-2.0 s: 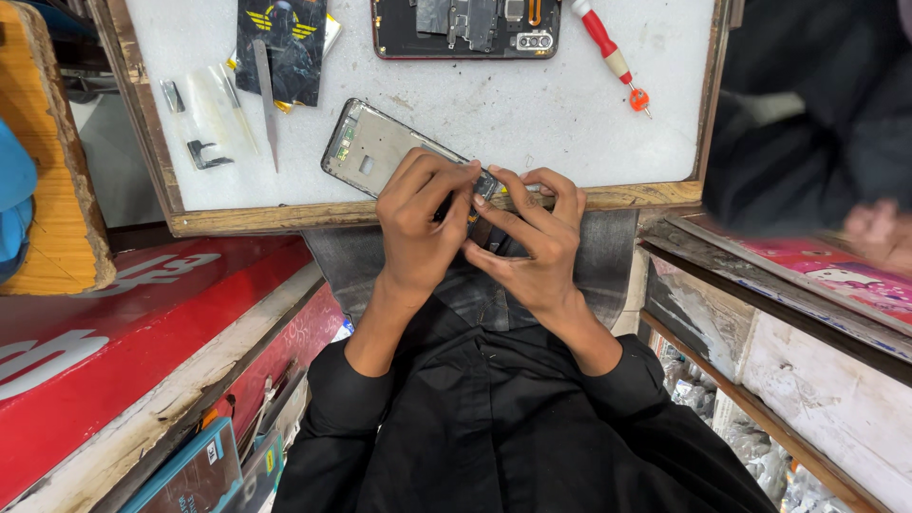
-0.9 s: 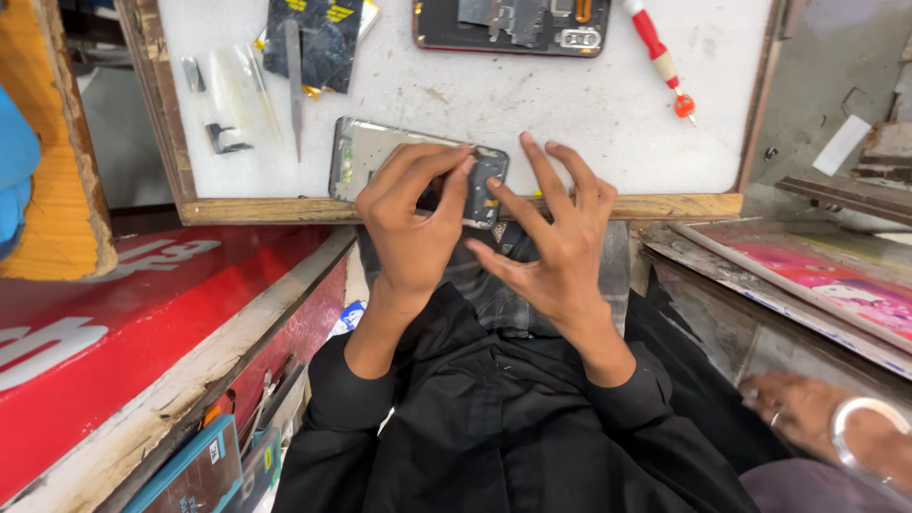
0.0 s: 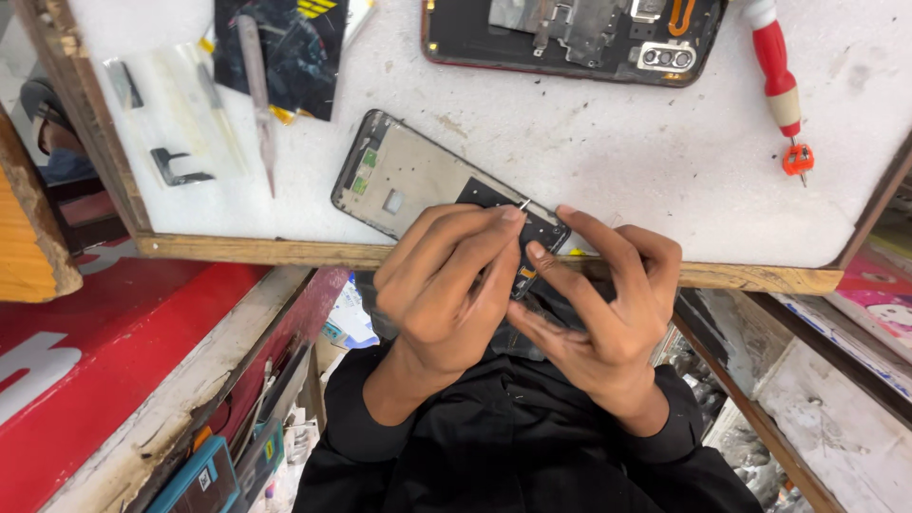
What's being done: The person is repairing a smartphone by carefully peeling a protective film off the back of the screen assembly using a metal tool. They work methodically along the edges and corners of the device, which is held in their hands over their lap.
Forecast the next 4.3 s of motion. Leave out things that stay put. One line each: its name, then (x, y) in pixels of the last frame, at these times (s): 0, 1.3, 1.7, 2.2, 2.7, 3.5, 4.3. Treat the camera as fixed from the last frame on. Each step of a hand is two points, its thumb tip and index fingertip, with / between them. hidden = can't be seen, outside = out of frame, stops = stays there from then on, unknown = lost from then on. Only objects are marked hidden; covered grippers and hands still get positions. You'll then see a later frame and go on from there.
silver and black phone screen frame: (449, 202) (448, 217) (449, 219) (456, 223) stops
small thin metal blade tool: (523, 207) (502, 196) (503, 200) (481, 190) (455, 176) (423, 152) hidden
left hand: (509, 220)/(509, 209) (506, 212)/(500, 204) (503, 215)/(498, 207) (478, 206)/(469, 197) (455, 189)/(442, 186) (422, 168)/(410, 163) (407, 160)/(398, 161)
right hand: (496, 296)/(531, 246) (494, 306)/(534, 261) (493, 308)/(534, 263) (499, 311)/(528, 250) stops

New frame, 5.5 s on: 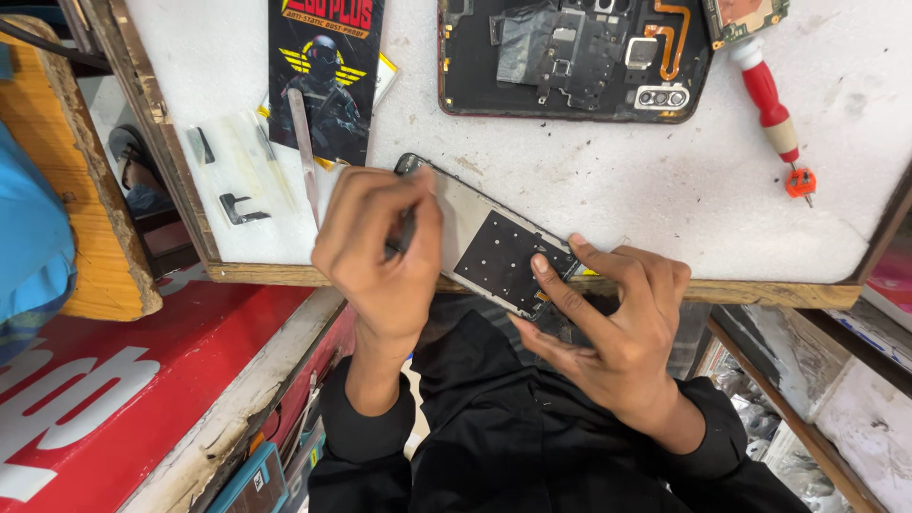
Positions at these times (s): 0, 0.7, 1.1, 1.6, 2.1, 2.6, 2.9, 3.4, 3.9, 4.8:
left hand: (423, 181)/(417, 177) (399, 169)/(390, 159) (400, 174)/(396, 156) (431, 198)/(426, 180) (458, 219)/(452, 199) (438, 204)/(436, 190) (439, 201)/(436, 186) (447, 201)/(441, 190) (420, 185)/(413, 172) (444, 196)/(440, 189)

